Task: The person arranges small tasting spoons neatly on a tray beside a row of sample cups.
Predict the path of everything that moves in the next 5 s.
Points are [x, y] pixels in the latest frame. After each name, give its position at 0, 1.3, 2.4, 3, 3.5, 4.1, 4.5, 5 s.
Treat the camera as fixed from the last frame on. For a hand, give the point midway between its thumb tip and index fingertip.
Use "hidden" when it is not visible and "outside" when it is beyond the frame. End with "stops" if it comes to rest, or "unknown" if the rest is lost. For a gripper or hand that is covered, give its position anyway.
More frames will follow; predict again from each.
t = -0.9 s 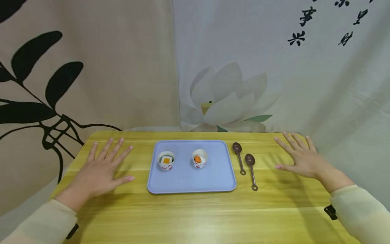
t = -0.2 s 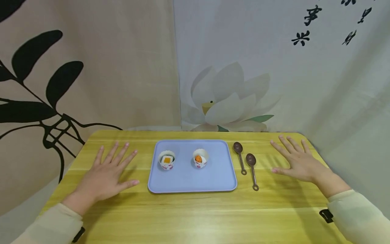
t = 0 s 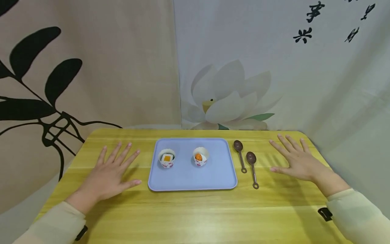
left hand: [136, 164] [148, 171] [156, 173] stops
right hand: [267, 154] [252, 161] [237, 166] [229, 169] [226, 171] stops

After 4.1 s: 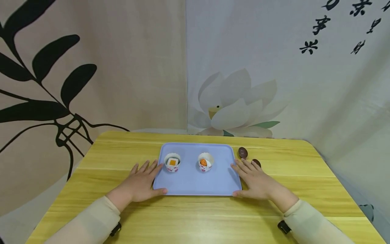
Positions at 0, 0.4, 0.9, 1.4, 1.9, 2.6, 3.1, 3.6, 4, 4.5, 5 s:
right hand: [228, 178] [229, 179] [230, 180] [230, 180] [231, 180] [232, 179] [238, 175] [243, 171] [248, 171] [252, 174] [254, 178]

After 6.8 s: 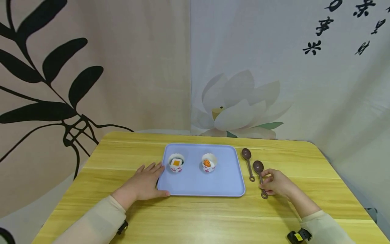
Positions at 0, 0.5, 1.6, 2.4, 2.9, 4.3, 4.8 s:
brown plastic spoon: [261, 178] [262, 179] [259, 173] [251, 169] [243, 167] [217, 166] [209, 166]
right hand: [256, 182] [258, 182] [255, 176] [247, 172] [238, 171] [214, 169] [205, 169]

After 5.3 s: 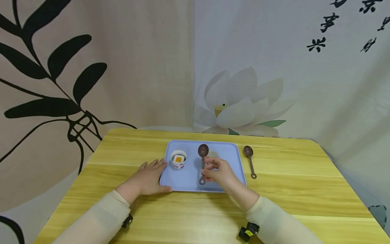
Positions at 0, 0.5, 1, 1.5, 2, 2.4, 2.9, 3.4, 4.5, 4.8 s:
brown plastic spoon: [203, 163] [198, 166] [194, 167] stops
right hand: [200, 166] [194, 168] [190, 170] stops

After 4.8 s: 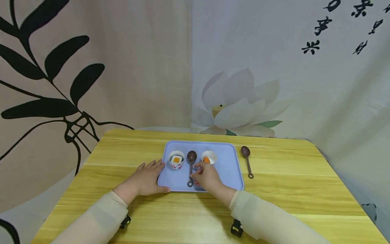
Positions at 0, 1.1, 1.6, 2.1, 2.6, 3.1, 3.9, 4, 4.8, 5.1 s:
right hand: [189, 172] [202, 169] [216, 165] [236, 158] [245, 155] [246, 157] [245, 160] [245, 161] stops

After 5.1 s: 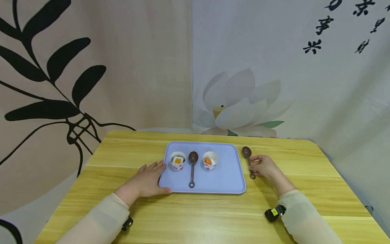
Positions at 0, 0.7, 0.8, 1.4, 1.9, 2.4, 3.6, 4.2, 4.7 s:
brown plastic spoon: [249, 162] [249, 163] [249, 163] [249, 163] [250, 164] [253, 164] [259, 165] [258, 161] [253, 161]
right hand: [246, 164] [245, 165] [245, 165] [245, 166] [246, 166] [249, 166] [254, 166] [253, 164] [248, 164]

